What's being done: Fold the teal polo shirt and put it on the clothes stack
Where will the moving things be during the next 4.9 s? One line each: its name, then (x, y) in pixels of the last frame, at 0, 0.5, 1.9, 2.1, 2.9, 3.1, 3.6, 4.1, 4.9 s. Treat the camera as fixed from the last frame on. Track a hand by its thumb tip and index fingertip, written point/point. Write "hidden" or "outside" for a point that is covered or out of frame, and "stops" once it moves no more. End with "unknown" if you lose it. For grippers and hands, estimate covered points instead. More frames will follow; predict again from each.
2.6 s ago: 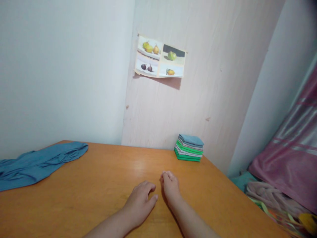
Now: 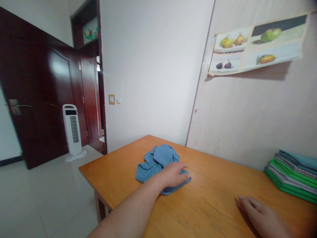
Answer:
teal polo shirt: (160, 165) (165, 176) (187, 197) (193, 198) (193, 202) (193, 202) (191, 199) (194, 203) (193, 207)
left hand: (189, 176)/(189, 168) (172, 171)/(171, 169) (192, 171)/(194, 169) (189, 183)/(194, 182) (198, 195)/(199, 191) (200, 193)/(200, 191) (194, 184)/(197, 187) (198, 195)/(203, 195) (201, 201)/(202, 198)

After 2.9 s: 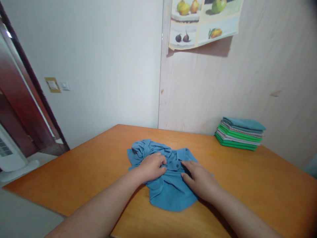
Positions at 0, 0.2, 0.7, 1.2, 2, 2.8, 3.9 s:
teal polo shirt: (166, 175) (168, 175) (167, 175) (170, 178) (169, 181) stops
left hand: (165, 169)/(166, 166) (166, 167)/(167, 166) (161, 162)/(164, 163) (165, 170)/(170, 168) (167, 174)/(169, 170) (175, 168)/(176, 169) (176, 167)/(175, 173)
right hand: (183, 174)/(180, 164) (186, 173)/(182, 165) (193, 170)/(189, 163) (179, 172)/(174, 171) (178, 173)/(174, 171) (179, 171)/(181, 172) (180, 168)/(182, 170)

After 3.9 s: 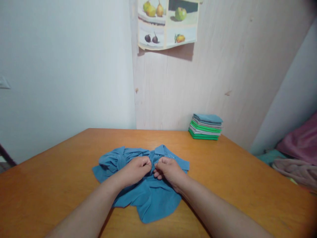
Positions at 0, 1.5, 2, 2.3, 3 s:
left hand: (150, 167)/(150, 172) (149, 174)/(152, 168) (148, 176)/(149, 173) (147, 174)/(149, 175) (154, 164)/(153, 166)

